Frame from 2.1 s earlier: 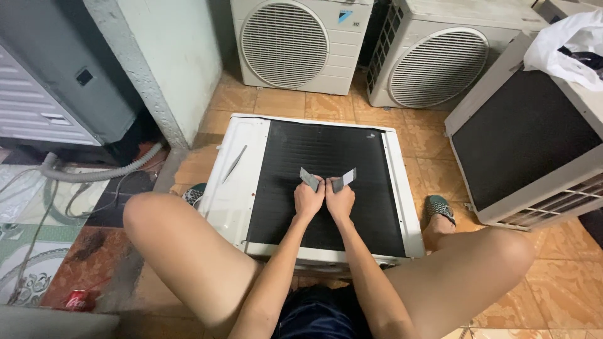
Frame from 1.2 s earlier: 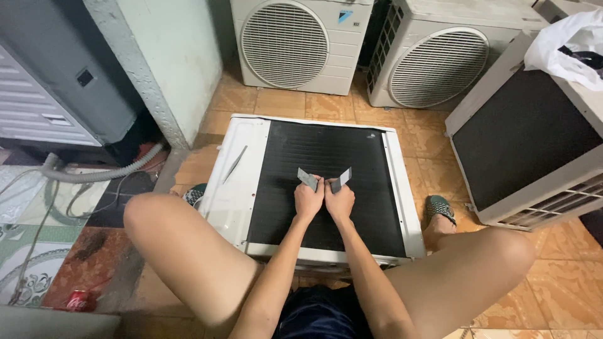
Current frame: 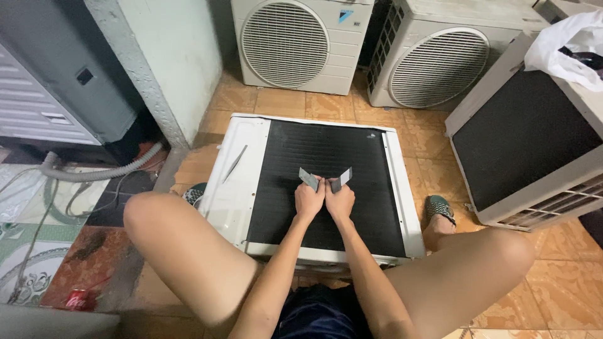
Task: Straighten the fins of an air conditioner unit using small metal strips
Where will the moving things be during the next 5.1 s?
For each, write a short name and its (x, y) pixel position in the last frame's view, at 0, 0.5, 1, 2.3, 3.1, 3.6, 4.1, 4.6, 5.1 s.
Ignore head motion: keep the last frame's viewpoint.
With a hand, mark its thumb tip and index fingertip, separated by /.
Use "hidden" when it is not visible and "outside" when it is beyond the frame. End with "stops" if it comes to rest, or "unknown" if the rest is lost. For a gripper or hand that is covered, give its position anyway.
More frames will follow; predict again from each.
grey metal strip: (308, 179) (306, 180) (308, 180) (308, 178) (308, 178) (315, 180) (325, 184) (330, 200) (333, 208)
metal strip with white label: (342, 180) (346, 181) (343, 180) (346, 179) (367, 176) (413, 186) (424, 192) (409, 195) (426, 206)
left hand: (325, 177)/(320, 185) (322, 177)/(321, 185) (324, 178)/(321, 185) (325, 177)/(322, 183) (320, 169)/(321, 176) (329, 179)/(329, 177) (334, 185)/(337, 179) (340, 203)/(340, 196) (342, 212)/(342, 203)
right hand: (323, 179)/(329, 187) (324, 177)/(330, 187) (325, 178)/(329, 186) (328, 177)/(330, 181) (363, 166)/(354, 167) (396, 176)/(400, 173) (412, 189)/(416, 190) (399, 195)/(398, 189) (416, 202)/(418, 198)

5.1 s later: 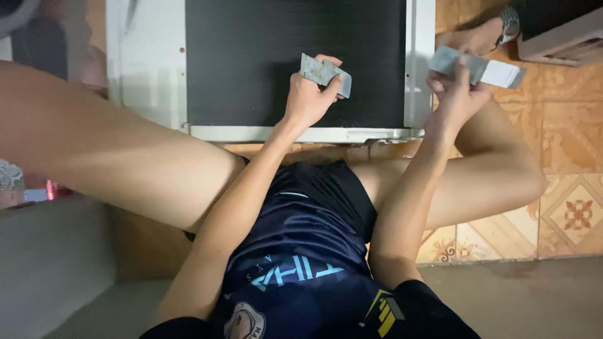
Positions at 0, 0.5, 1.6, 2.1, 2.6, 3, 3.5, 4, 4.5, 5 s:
metal strip with white label: (476, 68) (460, 64) (401, 69) (388, 75) stops
left hand: (339, 81)/(340, 65) (339, 75)/(338, 59) stops
right hand: (462, 61)/(466, 52) (448, 60)/(451, 62) (381, 71)/(386, 68) (368, 75)/(381, 65) (366, 73)/(372, 63) (365, 74)/(368, 64) (364, 77)/(369, 65) (371, 74)/(373, 62) (365, 76)/(369, 64) (365, 76)/(368, 66)

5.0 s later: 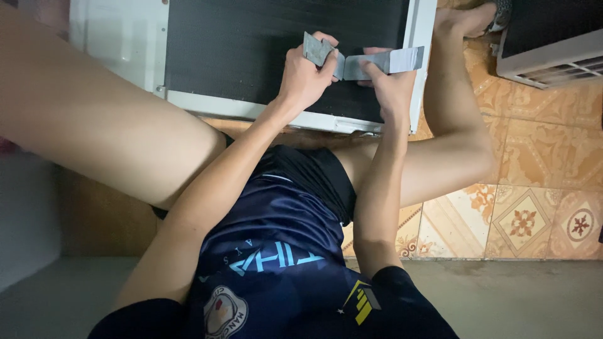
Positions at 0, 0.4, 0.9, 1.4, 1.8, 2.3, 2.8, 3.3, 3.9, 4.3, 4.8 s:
right hand: (364, 65)/(368, 54) (363, 64)/(366, 54) (362, 65)/(366, 56) (362, 66)/(365, 56) (362, 65)/(367, 56) (361, 65)/(366, 56) (362, 65)/(365, 55) (361, 66)/(365, 57) (362, 68)/(364, 59) (378, 59)/(383, 50) (368, 65)/(370, 58)

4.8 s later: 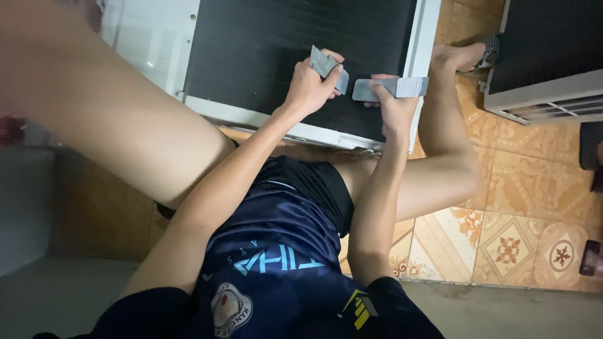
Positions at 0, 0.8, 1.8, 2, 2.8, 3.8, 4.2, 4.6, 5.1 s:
right hand: (374, 86)/(376, 79) (369, 86)/(371, 78) (365, 88)/(368, 79) (373, 85)/(373, 78) (386, 73)/(403, 64) (370, 80)/(373, 77) (369, 81)/(372, 77) stops

